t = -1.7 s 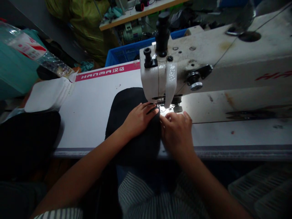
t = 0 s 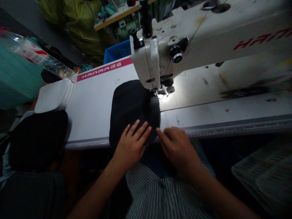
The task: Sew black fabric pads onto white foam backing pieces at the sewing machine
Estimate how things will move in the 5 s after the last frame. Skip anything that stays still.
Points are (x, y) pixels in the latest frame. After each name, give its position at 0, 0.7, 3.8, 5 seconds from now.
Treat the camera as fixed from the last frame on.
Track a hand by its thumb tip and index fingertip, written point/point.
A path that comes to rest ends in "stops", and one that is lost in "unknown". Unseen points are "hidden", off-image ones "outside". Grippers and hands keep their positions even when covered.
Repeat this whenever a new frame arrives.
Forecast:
black fabric pad: (135, 111) (134, 107) (118, 100) (121, 99)
left hand: (145, 142)/(150, 129) (150, 118)/(157, 110) (91, 160)/(104, 151) (132, 130)/(131, 117)
right hand: (163, 139)/(158, 130) (166, 139)/(158, 131) (188, 165)/(167, 167) unknown

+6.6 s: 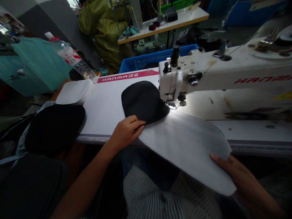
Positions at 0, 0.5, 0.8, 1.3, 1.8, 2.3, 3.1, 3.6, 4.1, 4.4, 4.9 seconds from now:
black fabric pad: (144, 103) (144, 113) (142, 110) (139, 107) (142, 108) (142, 100) (144, 102) (144, 100) (140, 101) (139, 103) (140, 103)
white foam backing piece: (187, 147) (166, 143) (165, 140) hidden hidden hidden hidden hidden hidden hidden hidden
left hand: (143, 126)/(145, 124) (124, 123)/(126, 122) (134, 124)/(133, 132) (132, 122)/(130, 132) (130, 124)/(129, 132) (149, 113)/(157, 111) (155, 121)/(161, 116) (153, 121)/(162, 116) (160, 116)/(164, 110) (165, 119)/(164, 110) (161, 122)/(166, 113)
right hand: (207, 154)/(206, 153) (173, 143)/(170, 145) (174, 144)/(172, 147) (150, 114)/(149, 113) (158, 122)/(158, 126) (161, 129)/(158, 125) (162, 128)/(159, 123) (170, 120)/(166, 114) (170, 114)/(167, 109) (168, 119)/(165, 116) (165, 123)/(164, 120)

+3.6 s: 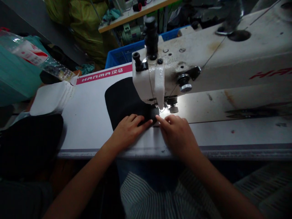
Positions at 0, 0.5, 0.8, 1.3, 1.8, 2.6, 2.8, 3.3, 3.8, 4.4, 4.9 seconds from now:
black fabric pad: (128, 105) (123, 106) (122, 109) (123, 110) (124, 109) (123, 111) (123, 111) (123, 109) (122, 108) (120, 106) (120, 105)
left hand: (141, 127)/(151, 121) (149, 121)/(154, 113) (155, 125)/(154, 113) (151, 128)/(156, 117) (150, 125)/(156, 115) (152, 126)/(157, 116) (152, 124)/(157, 114) (153, 121)/(157, 112) (152, 122)/(157, 113) (151, 117)/(154, 108) (151, 113)/(152, 104)
right hand: (161, 126)/(157, 118) (161, 118)/(158, 111) (159, 125)/(156, 120) (156, 130)/(154, 125) (157, 130)/(153, 124) (162, 131)/(156, 124) (162, 128)/(156, 122) (161, 133)/(155, 129) (160, 131)/(155, 126) (164, 122)/(156, 117) (164, 117)/(158, 110)

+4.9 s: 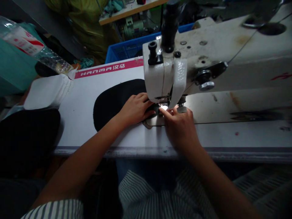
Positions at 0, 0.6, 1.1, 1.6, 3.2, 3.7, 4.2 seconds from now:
black fabric pad: (122, 102) (129, 136) (135, 133) (131, 127) hidden hidden hidden
white foam backing piece: (45, 92) (45, 92) (45, 92) (45, 92) (38, 89) (45, 91) (48, 91)
left hand: (153, 111)/(155, 102) (154, 112)/(148, 102) (155, 117)/(148, 103) (128, 160)/(134, 145) (48, 95)/(47, 95) (41, 89)/(35, 88) (85, 105)/(91, 106)

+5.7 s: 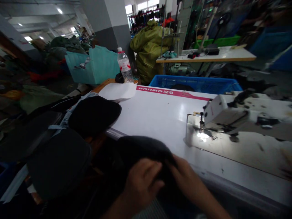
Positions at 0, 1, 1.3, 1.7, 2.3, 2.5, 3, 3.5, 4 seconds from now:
black fabric pad: (146, 155) (168, 152) (177, 161) (178, 163) (181, 162) (182, 163) (183, 162) (181, 159) (181, 155)
left hand: (163, 184)/(162, 165) (152, 122)/(149, 121) (161, 147)/(156, 146) (167, 162)/(165, 140) (176, 153)/(170, 158) (179, 153)/(178, 149) (176, 147)/(172, 147) (158, 130)/(154, 130) (154, 130)/(149, 129)
right hand: (166, 160)/(158, 154) (197, 159)/(203, 145) (200, 173)/(199, 162) (198, 169)/(196, 171) (202, 170)/(199, 172) (200, 167)/(199, 170) (202, 168)/(201, 169) (217, 173)/(214, 170) (220, 169)/(220, 171)

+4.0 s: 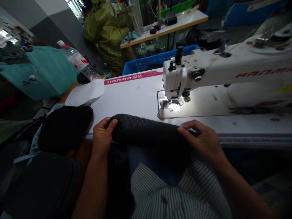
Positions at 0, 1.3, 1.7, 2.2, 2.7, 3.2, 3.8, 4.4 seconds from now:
black fabric pad: (148, 131) (155, 129) (156, 128) (152, 124) (153, 124) (153, 122) (152, 116) (149, 98)
left hand: (118, 120)/(117, 121) (167, 99)/(168, 97) unknown
right hand: (179, 129)/(182, 130) (174, 148)/(170, 138) (176, 140)/(172, 133) (187, 143)/(183, 138) (188, 151)/(183, 144) (180, 152)/(173, 144) (181, 146)/(172, 140) (173, 115)/(168, 112)

